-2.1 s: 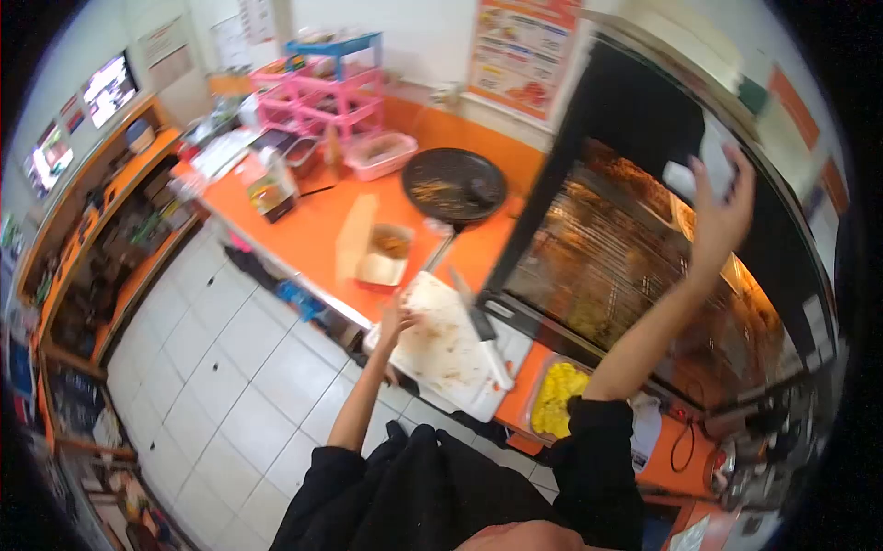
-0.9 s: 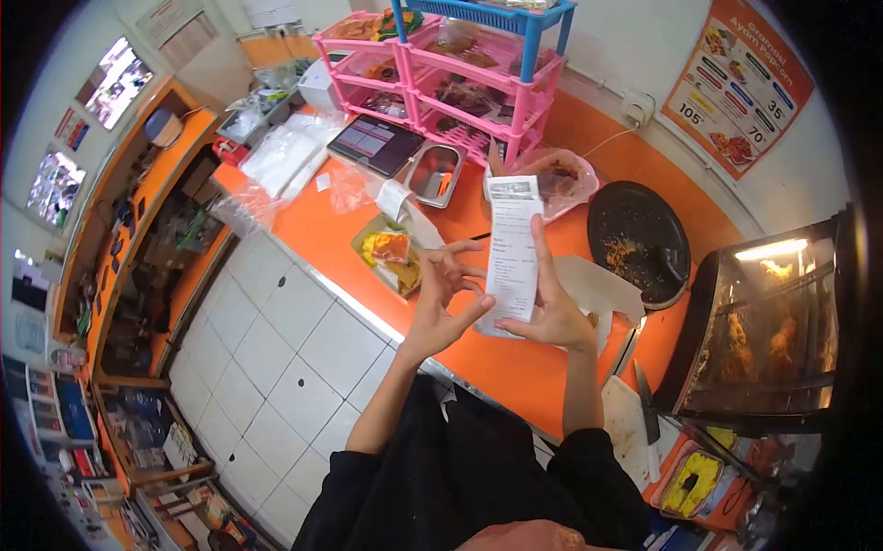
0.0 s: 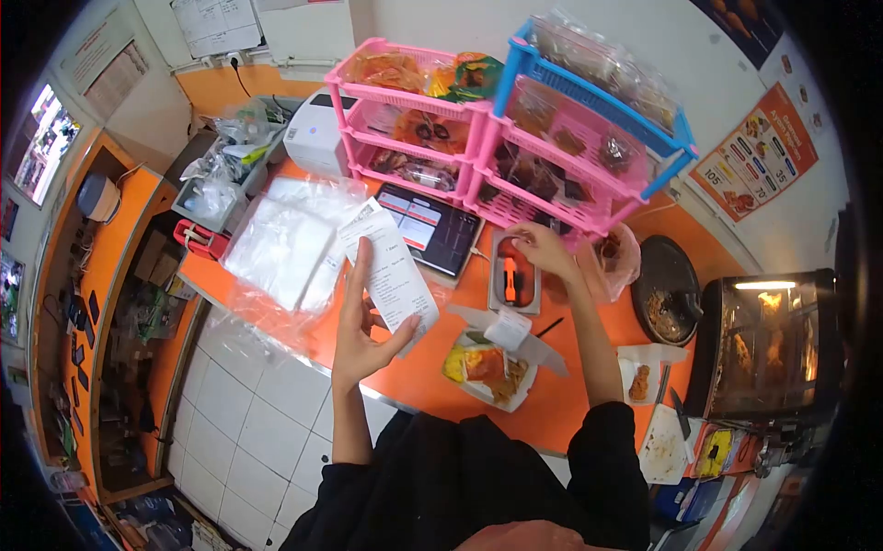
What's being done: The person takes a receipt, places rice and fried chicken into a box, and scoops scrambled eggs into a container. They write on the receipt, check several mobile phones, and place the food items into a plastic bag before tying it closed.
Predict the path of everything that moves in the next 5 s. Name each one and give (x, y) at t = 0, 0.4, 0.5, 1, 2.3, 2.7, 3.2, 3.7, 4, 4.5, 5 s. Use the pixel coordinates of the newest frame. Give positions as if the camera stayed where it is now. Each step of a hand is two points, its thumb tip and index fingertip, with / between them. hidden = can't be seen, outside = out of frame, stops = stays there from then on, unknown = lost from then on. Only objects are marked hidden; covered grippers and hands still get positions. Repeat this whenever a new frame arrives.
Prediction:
white paper receipt: (392, 273) (388, 251) (389, 247) (420, 232) (372, 283) (423, 323) (552, 421) (543, 369) (532, 378) stops
white and red takeaway box: (640, 379) (640, 379) (640, 379) (640, 379) (640, 379) (640, 379) (640, 379) (626, 382) (615, 407) (607, 405) (610, 413)
small sauce packet: hidden hidden hidden hidden (566, 135) (626, 212) (645, 385) hidden hidden hidden hidden
left hand: (415, 318)/(362, 241) (386, 280)/(329, 208) (383, 268)/(323, 200) (403, 253)/(353, 184) (374, 306)/(325, 237) (430, 376)/(405, 288) (579, 439)/(596, 397) (568, 394)/(585, 360) (621, 406)/(622, 382) (612, 396)/(601, 381) (616, 399)/(603, 404)
right hand: (515, 241)/(509, 232) (496, 205)/(498, 199) (497, 203)/(499, 197) (497, 211)/(493, 203) (559, 139)/(561, 129) (640, 206)/(639, 211) (655, 372)/(665, 361) (654, 404)/(656, 393) (623, 436)/(632, 424) (634, 424)/(627, 424) (645, 425)/(636, 426)

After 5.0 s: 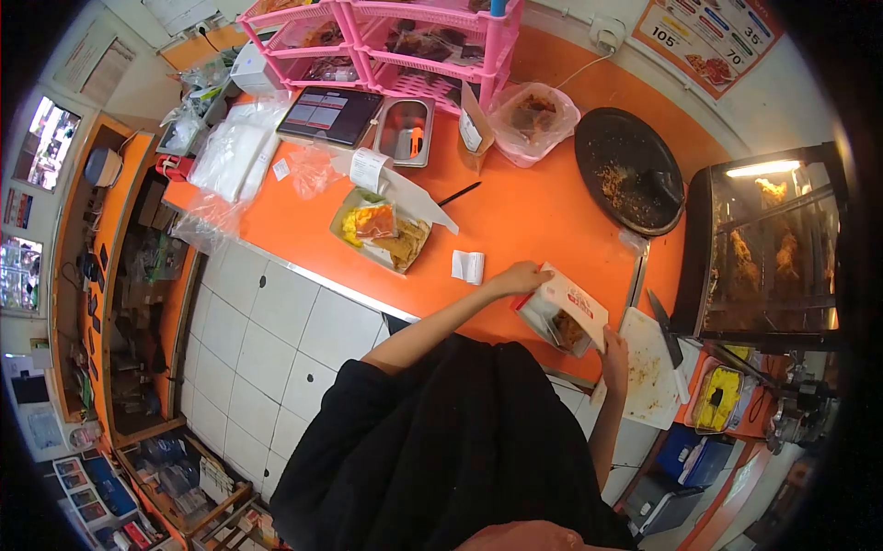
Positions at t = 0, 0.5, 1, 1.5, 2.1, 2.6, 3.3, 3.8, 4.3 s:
white paper receipt: (468, 266) (468, 266) (468, 266) (468, 266) (474, 276) (481, 288) (477, 273) (491, 258) (491, 258)
black pen: (459, 194) (459, 194) (459, 194) (459, 194) (459, 194) (459, 194) (459, 194) (471, 199) (508, 266)
left hand: (550, 280)/(539, 288) (535, 332)/(572, 282) (554, 328)/(581, 308) (551, 328)/(578, 319) (479, 268)/(484, 255) (479, 283)/(467, 279) (470, 316)/(460, 291) (478, 312)/(487, 253) (482, 312)/(482, 244)
right hand: (606, 329)/(595, 330) (580, 346)/(578, 338) (575, 334)/(584, 321) (586, 335)/(594, 314) (537, 322)/(534, 321) (482, 282)/(482, 272) (489, 236)/(488, 211) (474, 201)/(468, 192) (508, 268)/(515, 265)

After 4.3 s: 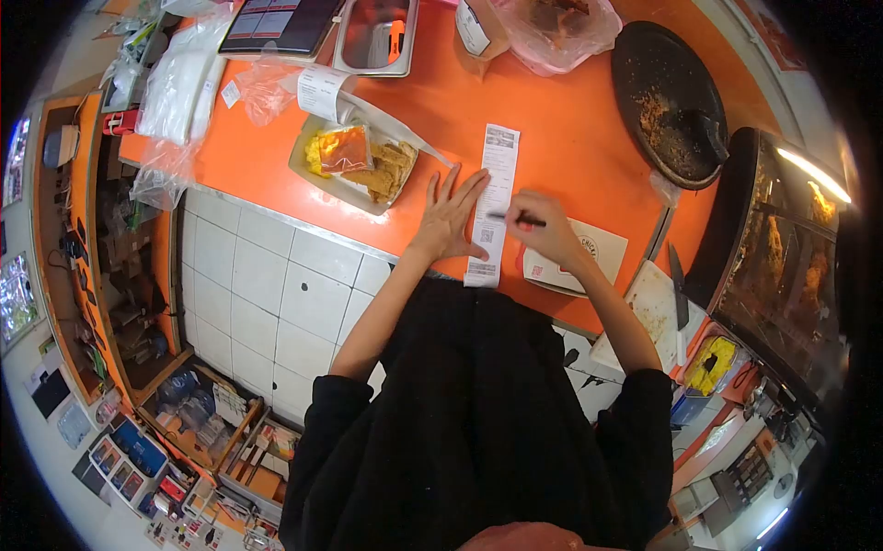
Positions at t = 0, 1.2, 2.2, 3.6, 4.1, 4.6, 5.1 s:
black pen: (517, 219) (548, 220) (514, 217) hidden hidden hidden hidden
large clear plastic bag: hidden hidden hidden (152, 96) (165, 93) (145, 108) (131, 102)
left hand: (481, 259)/(485, 177) (500, 255)/(500, 168) (491, 246)/(501, 182) (150, 137)/(150, 126) (157, 126)/(156, 121) (146, 130)/(142, 122) (148, 109)/(144, 98)
right hand: (517, 219)/(526, 217) (551, 221)/(552, 215) (512, 304)/(515, 274) (190, 56)/(188, 44) (167, 107)/(165, 98) (140, 95)/(142, 91) (114, 90)/(117, 94)

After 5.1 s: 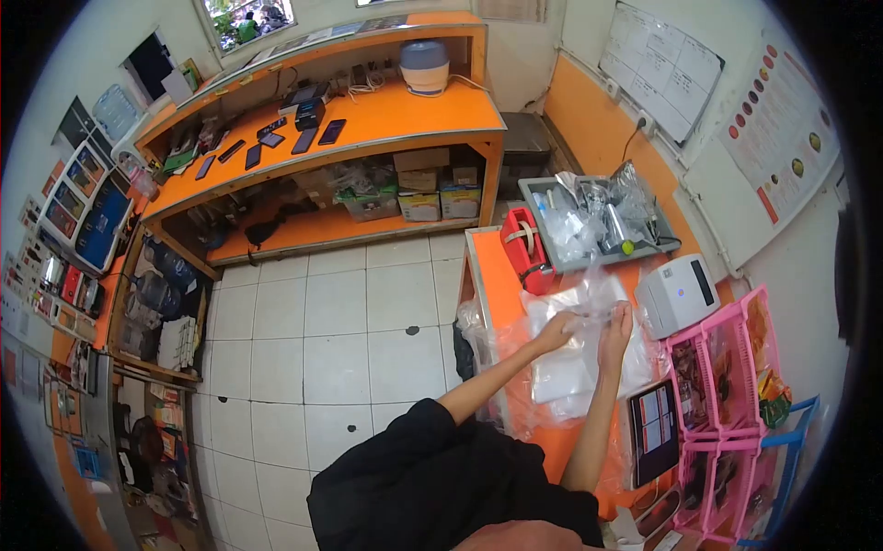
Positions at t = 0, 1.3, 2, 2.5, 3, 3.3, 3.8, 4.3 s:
large clear plastic bag: (590, 320) (585, 419) (589, 403) (612, 380) (602, 404) (604, 422) (628, 422) (654, 429)
small clear plastic bag: (607, 468) (607, 468) (607, 468) (607, 468) (607, 468) (605, 462) (617, 449) hidden
left hand: (572, 329)/(583, 318) (521, 404)/(525, 404) (534, 385)/(524, 374) (550, 322)/(535, 332) (570, 388)/(577, 372) (565, 404)/(580, 403) (604, 413)/(605, 407) (584, 423)/(606, 423)
right hand: (618, 309)/(610, 310) (631, 435)/(633, 423) (580, 424)/(592, 426) (604, 429)/(611, 435) (590, 451)/(593, 449) (596, 468)/(605, 465) (578, 450)/(580, 438) (636, 418)/(657, 405)

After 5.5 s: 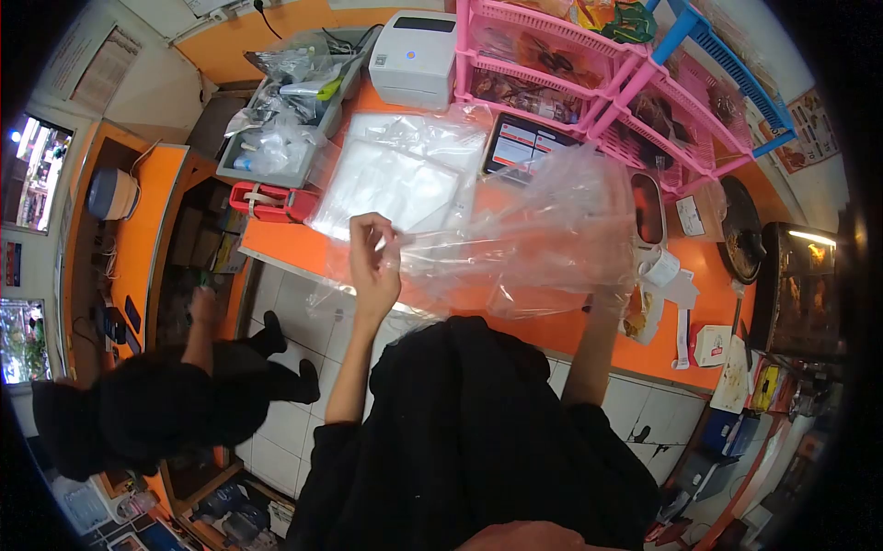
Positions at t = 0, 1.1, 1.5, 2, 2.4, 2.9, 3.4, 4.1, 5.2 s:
white paper receipt: (661, 267) (661, 267) (661, 267) (661, 267) (637, 293) (562, 296) (548, 298) (545, 291) (535, 287)
black pen: hidden hidden (690, 323) (690, 323) (690, 323) (690, 323) (690, 323) (690, 323) (705, 351)
large clear plastic bag: (524, 241) (448, 277) (433, 206) (440, 233) stops
left hand: (409, 242)/(391, 225) (425, 234)/(426, 249) (373, 172)/(383, 162) (482, 237)/(456, 198) (610, 284)/(598, 267) (576, 268)/(572, 264) (540, 236)/(530, 220) (557, 303)/(555, 249) (536, 313)/(540, 247)
right hand: (592, 222)/(594, 184) (484, 287)/(475, 261) (617, 311)/(608, 302) (669, 284)/(676, 278) (650, 298)/(648, 284) (567, 325)/(558, 322) (566, 359)/(560, 364) (665, 339)/(662, 335) (706, 331)/(711, 326)

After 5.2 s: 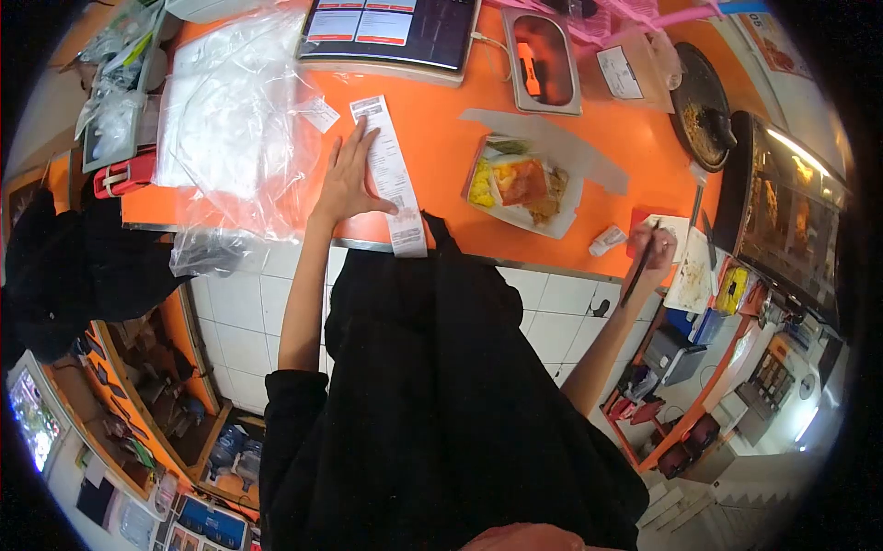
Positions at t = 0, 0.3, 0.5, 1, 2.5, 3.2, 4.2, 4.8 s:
white paper receipt: (607, 241) (626, 232) (631, 221) stops
black pen: (640, 263) (590, 240) (605, 270) (409, 167) (422, 177) stops
left hand: (391, 210)/(376, 129) (391, 209)/(377, 129) (390, 210)/(377, 131) (391, 209)/(374, 131) (500, 199)/(475, 153) (514, 145)/(487, 154) (488, 205)/(520, 156) (502, 212)/(535, 188)
right hand: (643, 236)/(651, 230) (603, 232)/(609, 221) (616, 232)/(605, 225) (380, 154)/(395, 160) (532, 214)/(578, 202) (596, 200)/(580, 203) (574, 229)/(565, 225) (559, 230)/(568, 222)

